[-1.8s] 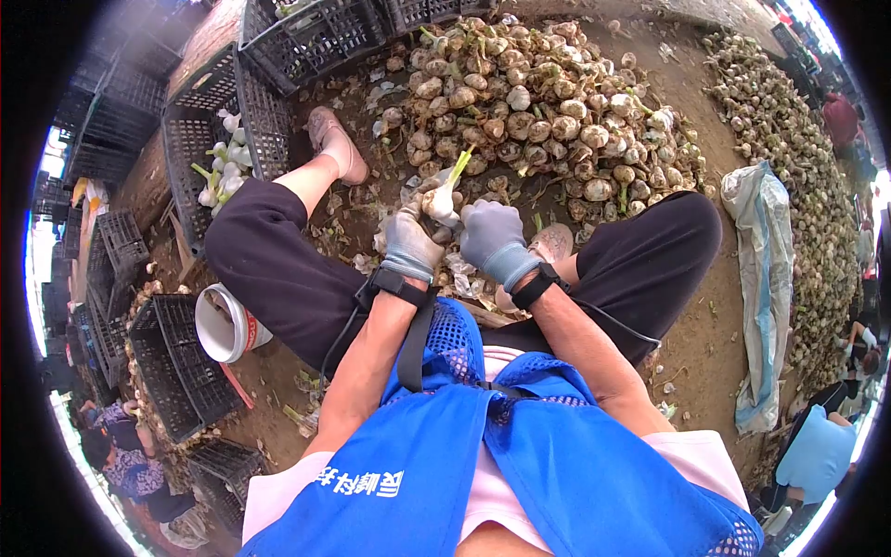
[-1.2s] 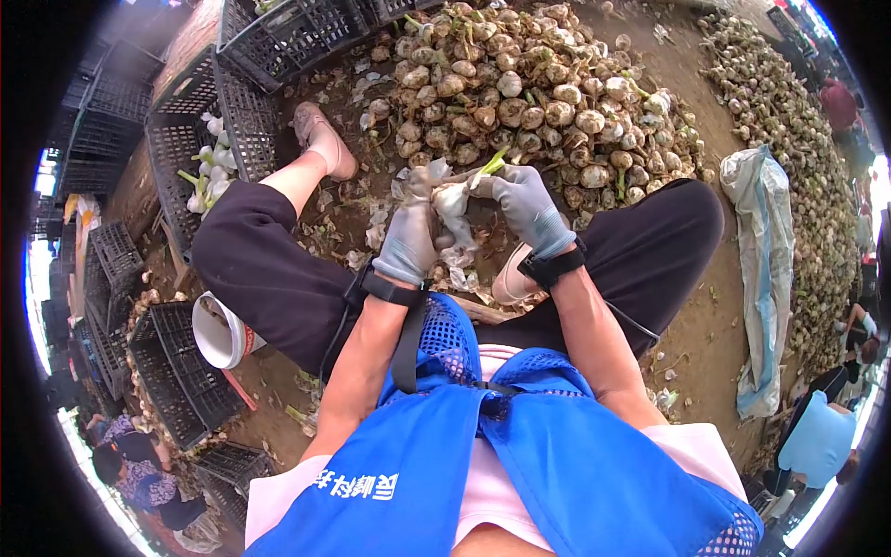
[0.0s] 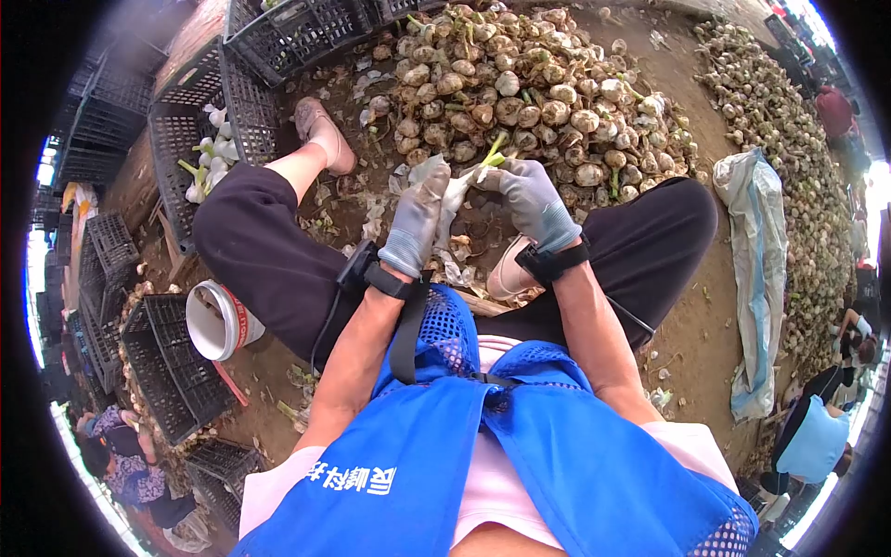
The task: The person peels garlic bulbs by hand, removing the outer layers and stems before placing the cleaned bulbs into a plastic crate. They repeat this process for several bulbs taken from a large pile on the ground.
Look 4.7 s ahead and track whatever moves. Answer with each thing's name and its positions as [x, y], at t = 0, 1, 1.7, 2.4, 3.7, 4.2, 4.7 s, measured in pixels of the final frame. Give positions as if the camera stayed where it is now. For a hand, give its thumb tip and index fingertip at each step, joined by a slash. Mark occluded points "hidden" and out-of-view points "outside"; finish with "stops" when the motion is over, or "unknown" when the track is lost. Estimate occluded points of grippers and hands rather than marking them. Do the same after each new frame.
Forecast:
garlic bulb with long green stem: [454, 191] [472, 167] [452, 182] [455, 184] [480, 199] [477, 196] [460, 184]
left hand: [439, 170]/[458, 174] [438, 171]/[435, 154] [439, 166]/[449, 160] [442, 168]/[455, 160] [468, 181]/[488, 175] [462, 177]/[480, 170] [443, 159]/[467, 167]
right hand: [482, 171]/[472, 173] [514, 143]/[490, 150] [475, 162]/[466, 162] [488, 169]/[476, 162] [520, 175]/[504, 172] [503, 196]/[493, 187] [486, 210]/[478, 200]

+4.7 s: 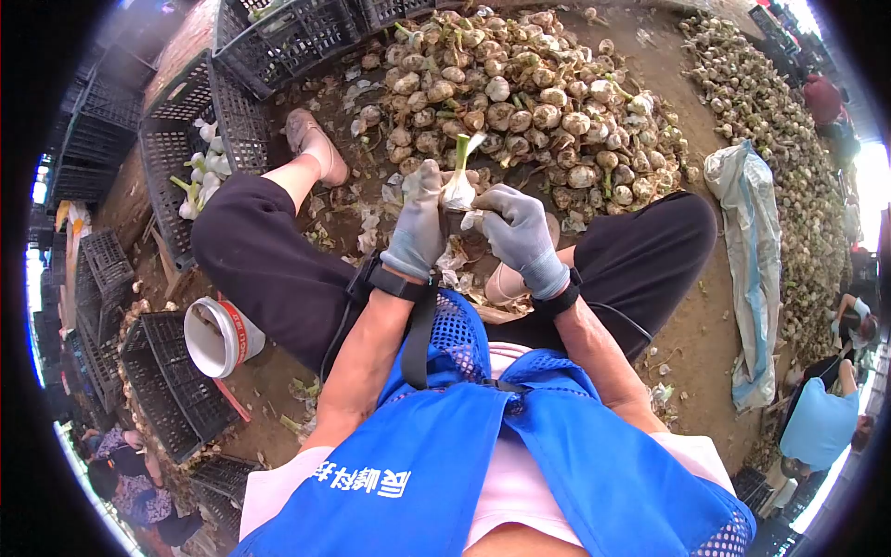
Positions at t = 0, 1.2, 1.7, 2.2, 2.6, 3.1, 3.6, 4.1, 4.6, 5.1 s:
garlic bulb with long green stem: [457, 194] [427, 170] [434, 186] [433, 186] [434, 186] [435, 184] [421, 180] [434, 187] stops
left hand: [440, 169]/[463, 176] [394, 158]/[419, 146] [416, 166]/[428, 160] [413, 166]/[430, 160] [417, 168]/[431, 163] [421, 164]/[433, 161] [393, 158]/[417, 155] [418, 168]/[440, 168] [412, 163]/[433, 162] [409, 166]/[429, 167]
right hand: [484, 218]/[476, 209] [467, 204]/[459, 198] [462, 176]/[456, 181] [461, 177]/[455, 182] [463, 182]/[456, 183] [469, 187]/[456, 180] [452, 227]/[445, 217] [455, 180]/[450, 180] [453, 181]/[450, 179] [464, 181]/[453, 178]

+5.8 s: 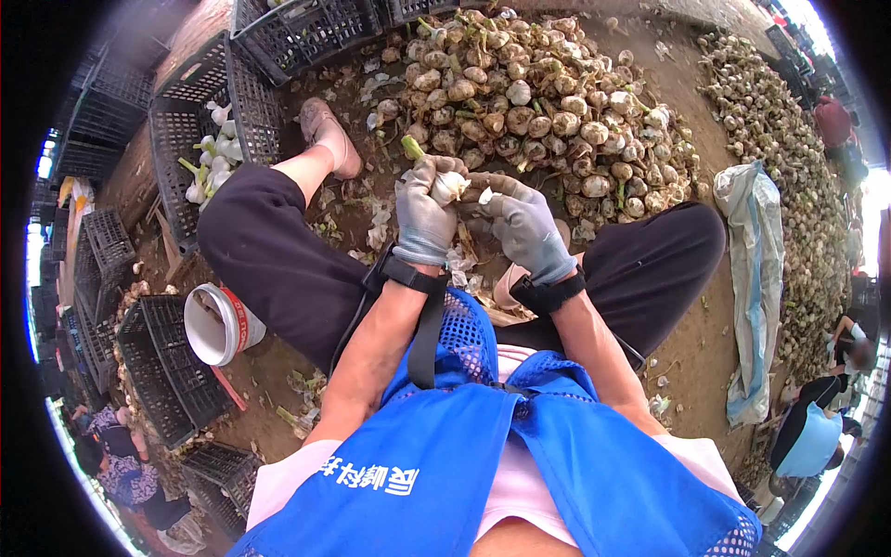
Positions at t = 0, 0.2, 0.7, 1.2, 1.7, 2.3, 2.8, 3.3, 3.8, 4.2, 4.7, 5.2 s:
garlic bulb with long green stem: [447, 187] [479, 183] [738, 524] hidden hidden hidden hidden hidden hidden hidden hidden hidden
garlic bulb with pale green stem: hidden hidden hidden hidden [487, 154] [474, 185] [473, 191] [486, 188] [476, 199] [462, 202] stops
left hand: [426, 159]/[448, 165] [476, 185]/[486, 171] [464, 176]/[485, 180] [428, 170]/[446, 195] [439, 176]/[450, 177] [454, 166]/[473, 171] [454, 168]/[467, 176] [483, 172]/[489, 171] [460, 165]/[481, 183] [458, 175]/[487, 174] [452, 175]/[467, 174] [448, 168]/[465, 167]
right hand: [483, 198]/[471, 182] [484, 196]/[481, 180] [739, 512]/[737, 520] [589, 149]/[591, 145] [504, 146]/[504, 147] [506, 169]/[495, 165] [497, 187]/[490, 182] [512, 193]/[504, 182] [498, 200]/[490, 189] [495, 202]/[482, 195] [513, 171]/[506, 164] [486, 204]/[484, 192]

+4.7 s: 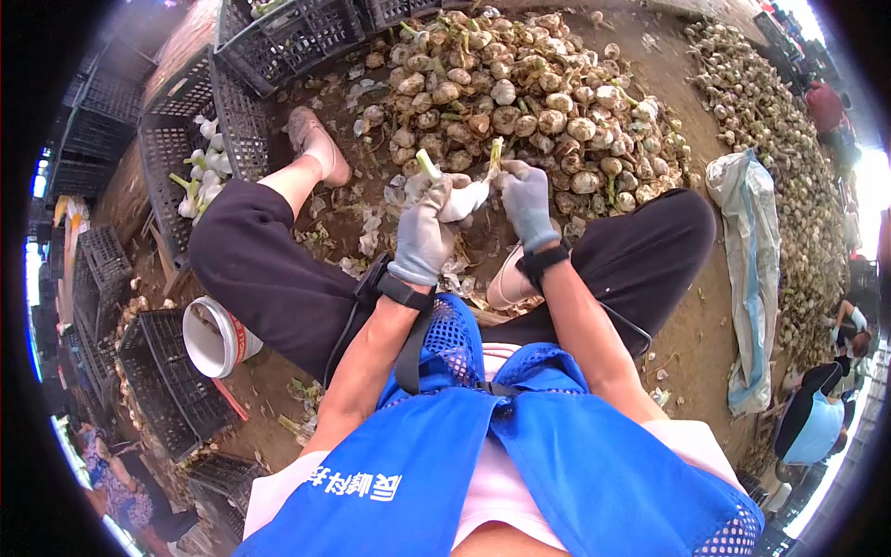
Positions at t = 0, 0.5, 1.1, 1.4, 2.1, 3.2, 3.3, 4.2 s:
garlic bulb with pale green stem: [454, 203] [453, 204] [424, 201] [412, 211] [206, 188] hidden hidden hidden
left hand: [437, 181]/[453, 179] [432, 175]/[450, 173] [396, 168]/[417, 174] [390, 181]/[403, 179] [411, 173]/[423, 173] [454, 182]/[461, 174] [459, 182]/[461, 172] [433, 170]/[472, 184]
right hand: [500, 173]/[493, 166] [473, 208]/[471, 196] [469, 232]/[465, 221] [446, 228]/[440, 207] [480, 189]/[490, 182] [497, 177]/[485, 173] [487, 176]/[476, 170] [481, 199]/[470, 190]

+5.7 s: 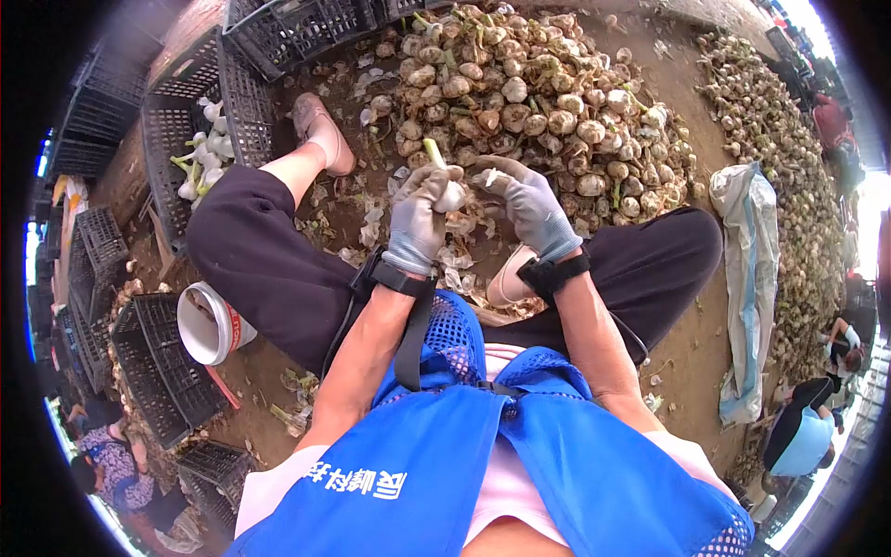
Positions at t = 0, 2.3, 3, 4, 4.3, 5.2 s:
garlic bulb with short thick stem: hidden [453, 174] [470, 191] [460, 187] [448, 191] [449, 193]
left hand: [440, 173]/[452, 170] [440, 165]/[452, 149] [466, 175]/[474, 159] [431, 158]/[472, 166] [422, 168]/[460, 171] [435, 158]/[454, 160]
right hand: [485, 182]/[480, 172] [488, 164]/[479, 143] [504, 181]/[492, 173] [495, 188]/[484, 176] [483, 198]/[471, 186] [484, 179]/[475, 172]

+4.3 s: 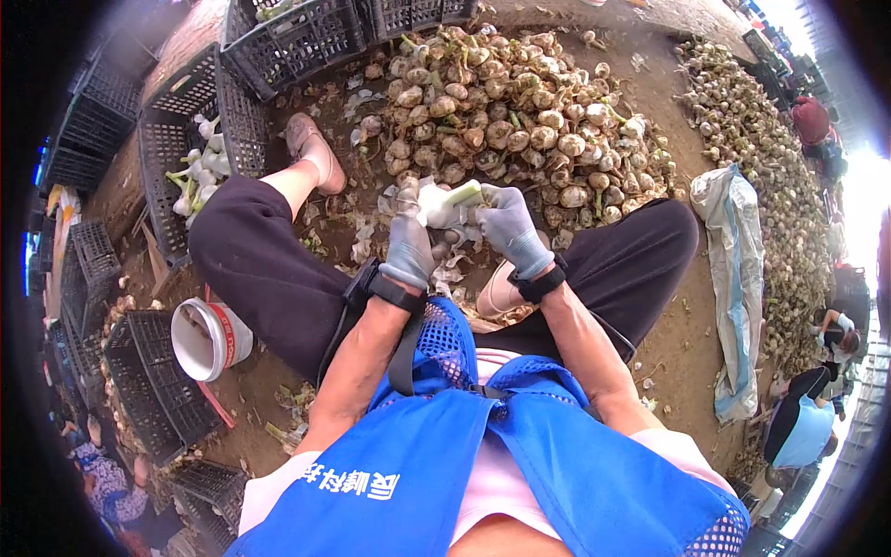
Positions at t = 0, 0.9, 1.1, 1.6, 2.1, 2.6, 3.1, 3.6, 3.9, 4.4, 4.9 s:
garlic bulb with short thick stem: [437, 205] [438, 207] [442, 210] [449, 206] [436, 226] [309, 135] [212, 171] hidden hidden hidden hidden
brown garlic bulb with short stalk: hidden hidden hidden hidden hidden hidden [522, 79] [458, 175] [470, 187] stops
left hand: [413, 181]/[448, 184] [425, 172]/[442, 174] [445, 185]/[450, 177] [433, 176]/[446, 174] [430, 192]/[439, 196] [388, 199]/[403, 201] [421, 191]/[433, 192] [456, 182]/[460, 155] [474, 190]/[470, 168] [473, 185]/[465, 169] [452, 181]/[473, 172]
right hand: [471, 209]/[459, 198] [471, 191]/[463, 185] [460, 195]/[456, 192] [476, 213]/[469, 203] [443, 238]/[442, 199] [346, 124]/[341, 115] [508, 94]/[509, 90] [518, 157]/[507, 150] [498, 180]/[491, 180] [490, 185]/[483, 177] [507, 187]/[495, 176]

